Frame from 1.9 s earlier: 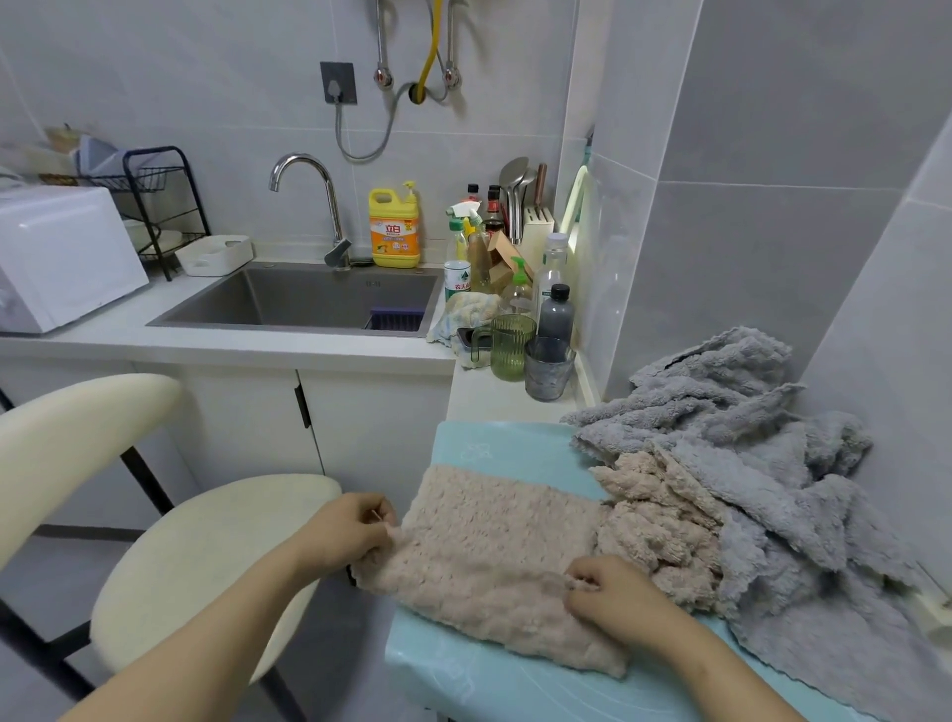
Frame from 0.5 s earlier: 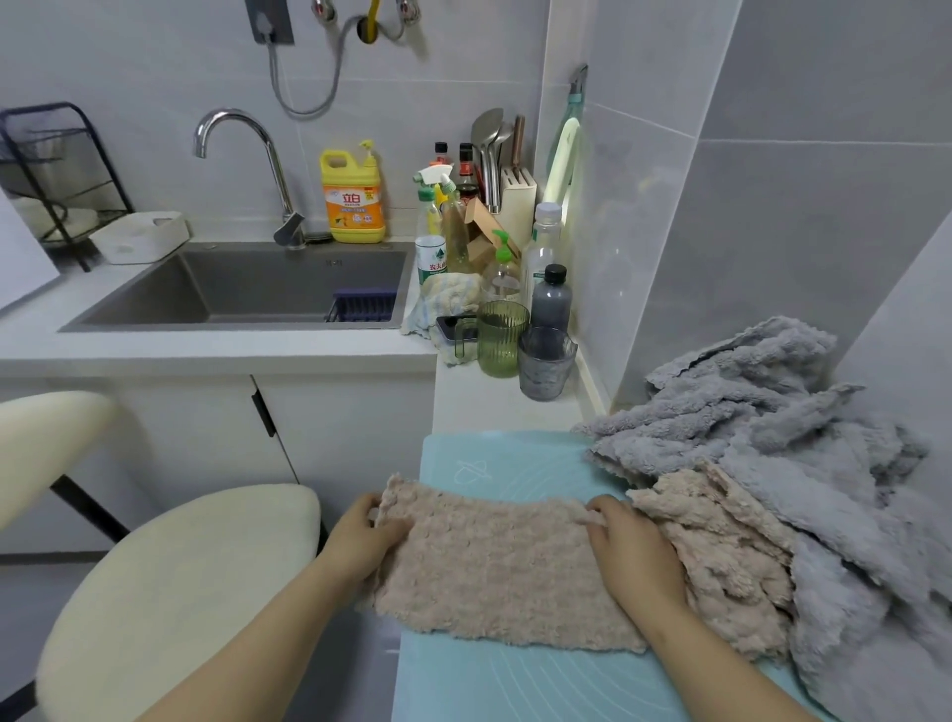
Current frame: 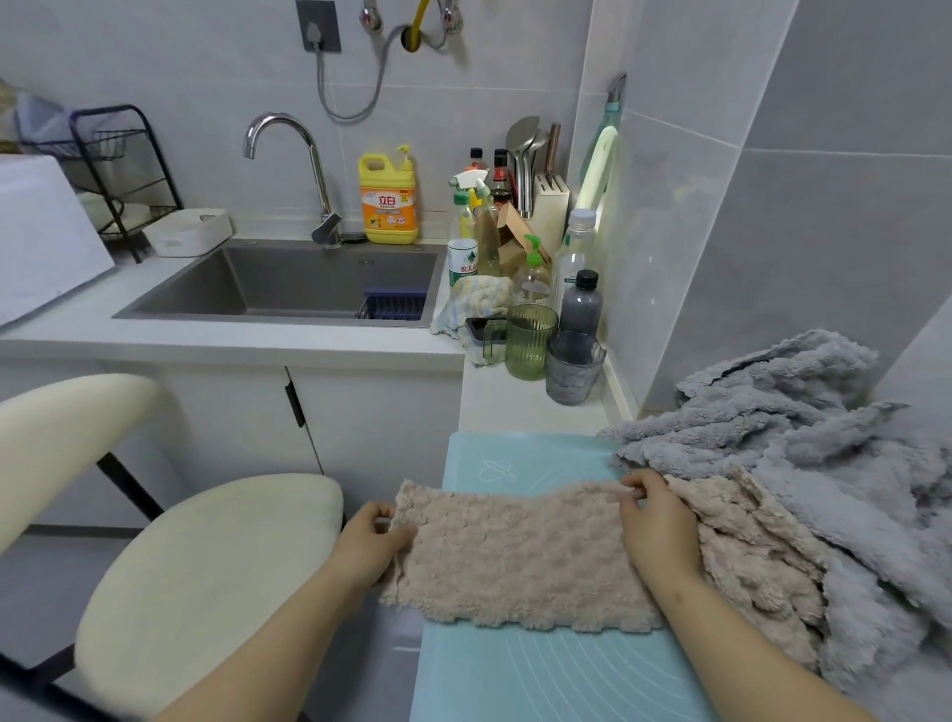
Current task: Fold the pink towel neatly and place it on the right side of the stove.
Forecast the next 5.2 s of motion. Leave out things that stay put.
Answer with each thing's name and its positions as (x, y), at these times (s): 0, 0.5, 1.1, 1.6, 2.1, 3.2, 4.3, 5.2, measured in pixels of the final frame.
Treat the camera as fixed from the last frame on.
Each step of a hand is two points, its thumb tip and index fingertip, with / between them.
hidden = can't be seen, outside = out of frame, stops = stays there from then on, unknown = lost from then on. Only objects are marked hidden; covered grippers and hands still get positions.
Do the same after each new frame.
left hand: (411, 524)/(405, 526) (423, 589)/(399, 581) (390, 588)/(393, 583) (377, 583)/(384, 576) (428, 568)/(429, 567) (420, 521)/(402, 509) (417, 535)/(403, 529) (387, 572)/(380, 561)
right hand: (627, 494)/(620, 478) (601, 570)/(606, 549) (601, 572)/(606, 563) (600, 574)/(606, 568) (605, 558)/(620, 541) (584, 540)/(595, 511) (621, 541)/(622, 525) (612, 552)/(617, 531)

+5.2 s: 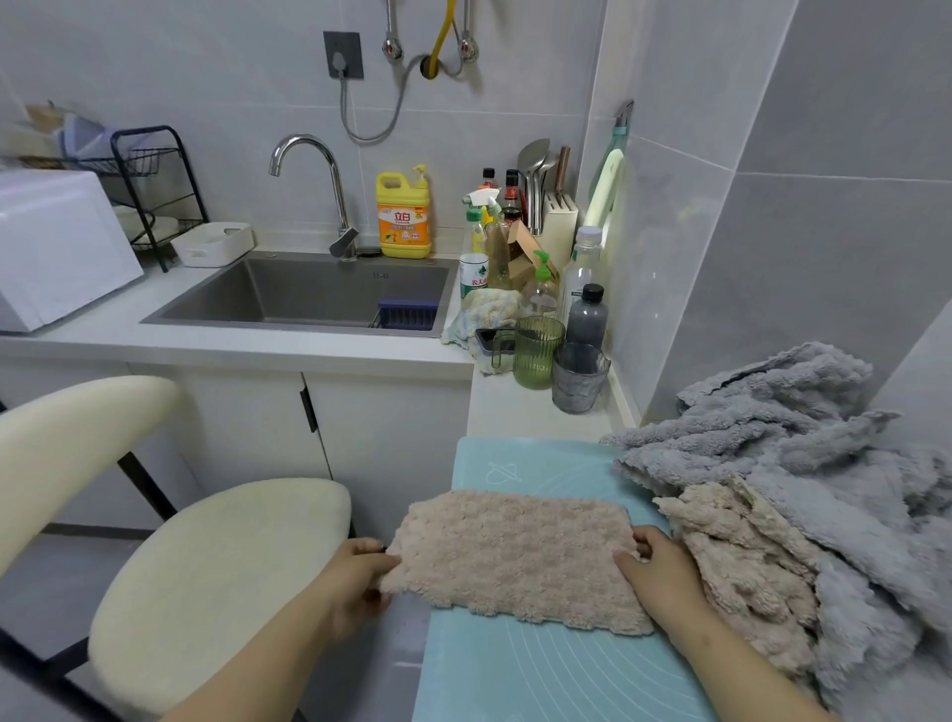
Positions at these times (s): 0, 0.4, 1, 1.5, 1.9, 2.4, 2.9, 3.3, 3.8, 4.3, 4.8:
pink towel: (518, 560) (520, 559) (515, 555) (540, 565) (523, 562) (511, 573) (506, 569) (513, 555) (519, 566) stops
left hand: (395, 567)/(389, 555) (408, 528)/(414, 505) (428, 529)/(430, 499) (473, 526)/(481, 515) (469, 503)/(493, 515) (481, 530)/(487, 533) (488, 554)/(463, 479) (492, 576)/(492, 511) (513, 538)/(505, 488) (508, 571)/(493, 513) (503, 577)/(464, 513)
right hand: (614, 554)/(618, 535) (617, 551)/(624, 506) (615, 540)/(615, 484) (614, 508)/(617, 459) (547, 482)/(548, 425) (549, 523)/(544, 501) (520, 642)/(524, 528) (573, 593)/(546, 589) (524, 542)/(524, 498) (526, 567)/(535, 520) (537, 561)/(550, 552)

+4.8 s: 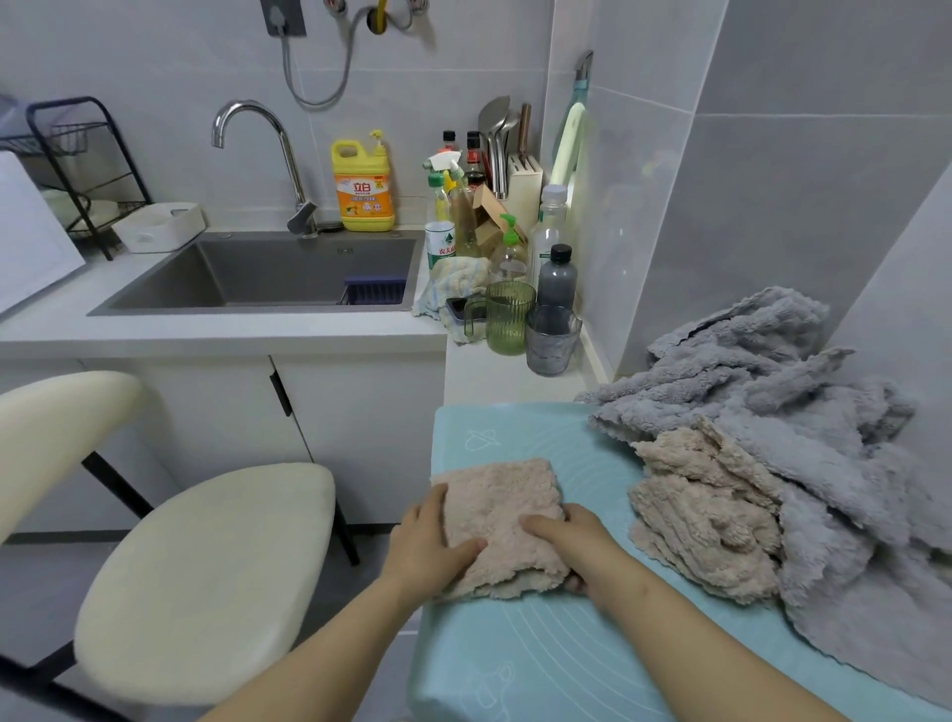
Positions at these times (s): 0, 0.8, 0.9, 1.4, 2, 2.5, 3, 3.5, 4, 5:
pink towel: (500, 524) (583, 549) (604, 569) outside hidden hidden hidden hidden hidden hidden
left hand: (488, 537)/(446, 480) (533, 519)/(505, 480) (551, 538)/(546, 513) outside unknown
right hand: (520, 518)/(532, 509) (612, 533)/(592, 528) (637, 562)/(612, 541) outside unknown

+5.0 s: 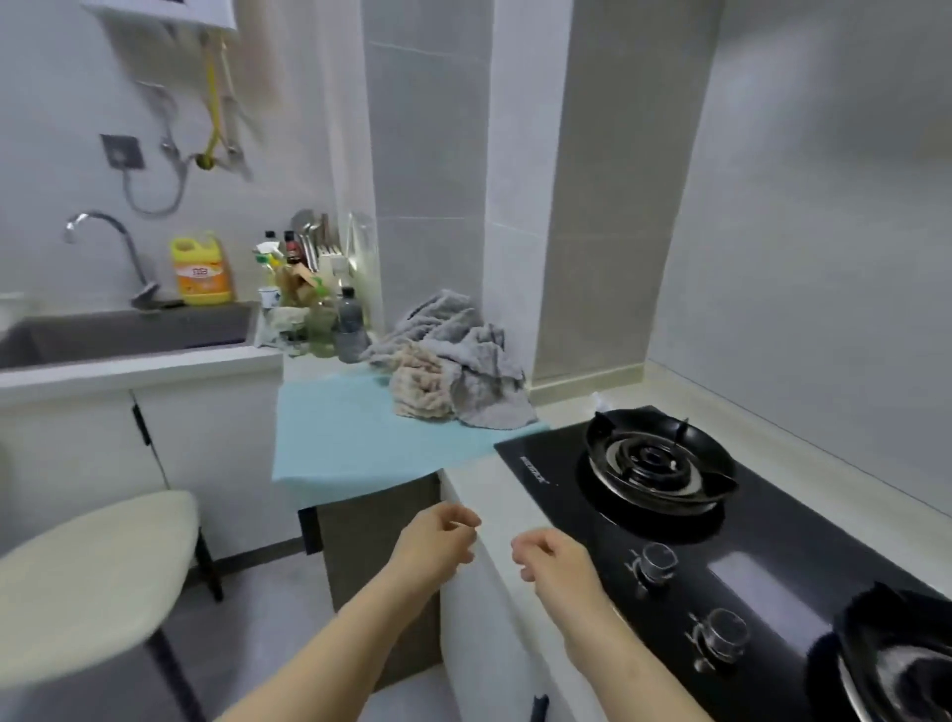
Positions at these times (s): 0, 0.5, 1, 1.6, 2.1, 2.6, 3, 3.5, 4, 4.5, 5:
pink towel: (421, 369) (421, 369) (412, 363) (421, 349) (394, 270) (321, 349) (297, 313) (323, 387) (330, 418) (328, 426) (333, 419)
left hand: (480, 535)/(491, 529) (346, 444)/(355, 437) (363, 370)/(371, 365) (374, 347)/(379, 343) (385, 301)/(372, 278) (275, 314)/(279, 317) (233, 271)/(239, 274) (296, 391)/(302, 393) (323, 424)/(322, 420) (276, 428)/(267, 421) (283, 418)/(286, 413)
right hand: (527, 550)/(515, 552) (400, 452)/(392, 455) (415, 360)/(423, 348) (433, 314)/(434, 310) (392, 223)/(390, 227) (339, 309)/(338, 290) (328, 281)/(325, 278) (346, 388)/(340, 386) (353, 403)/(353, 401) (360, 411)/(359, 407) (357, 418)/(360, 411)

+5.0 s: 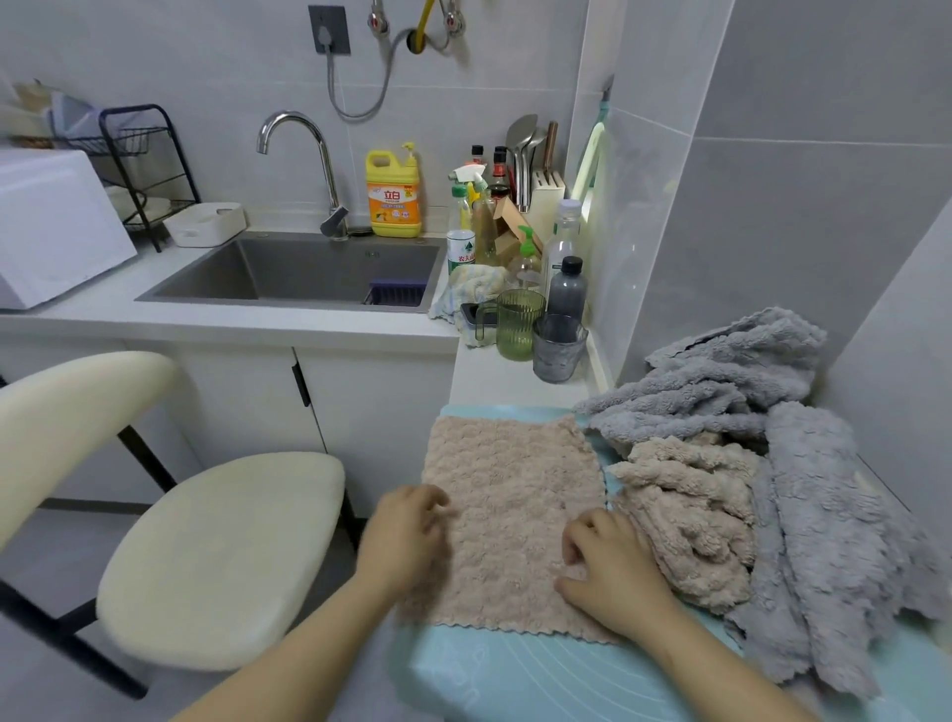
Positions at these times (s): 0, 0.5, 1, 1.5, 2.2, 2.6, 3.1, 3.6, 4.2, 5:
pink towel: (509, 524) (508, 514) (507, 505) (509, 506) (507, 512) (511, 510) (509, 535) (504, 538) (514, 523) (485, 509)
left hand: (431, 509)/(438, 492) (491, 621)/(496, 567) (442, 585)/(490, 563) (418, 573)/(448, 558) (449, 571)/(442, 533) (422, 579)/(445, 571) (389, 566)/(401, 569) (356, 515)/(389, 497) (396, 533)/(401, 528) (355, 472)/(357, 501)
right hand: (552, 564)/(560, 546) (532, 630)/(522, 573) (556, 570)/(568, 590) (550, 583)/(553, 599) (552, 575)/(569, 601) (561, 576)/(568, 600) (573, 606)/(576, 618) (582, 556)/(582, 569) (594, 493)/(590, 502) (570, 487)/(574, 480)

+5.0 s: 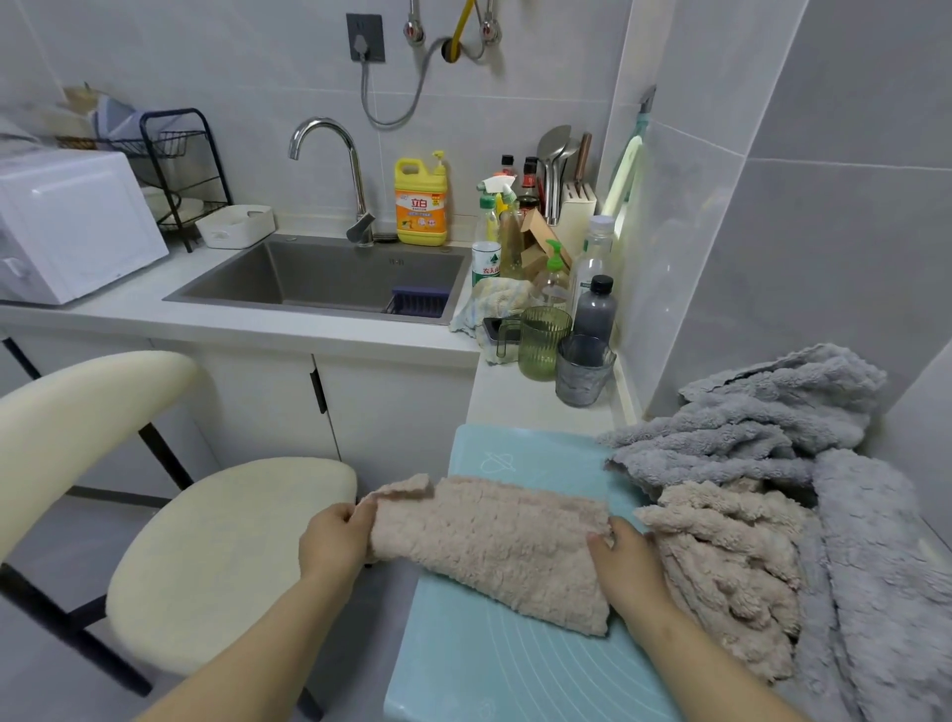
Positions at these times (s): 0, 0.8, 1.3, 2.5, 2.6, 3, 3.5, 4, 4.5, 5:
pink towel: (498, 545) (485, 542) (498, 553) (481, 565) (487, 566) (494, 605) (512, 657) (499, 638) (495, 631) (494, 640)
left hand: (365, 496)/(364, 528) (386, 540)/(386, 551) (376, 506)/(382, 504) (389, 541)/(386, 536) (389, 550)/(390, 539) (416, 560)/(416, 562) (429, 586)/(429, 586) (403, 563)/(405, 556) (398, 559)/(386, 549) (369, 555)/(393, 553)
right hand: (592, 526)/(595, 517) (567, 571)/(571, 553) (602, 590)/(583, 576) (576, 584)/(582, 562) (587, 589)/(590, 565) (595, 614)/(606, 617) (625, 654)/(642, 662) (627, 585)/(642, 618) (619, 588)/(628, 605) (611, 597)/(619, 602)

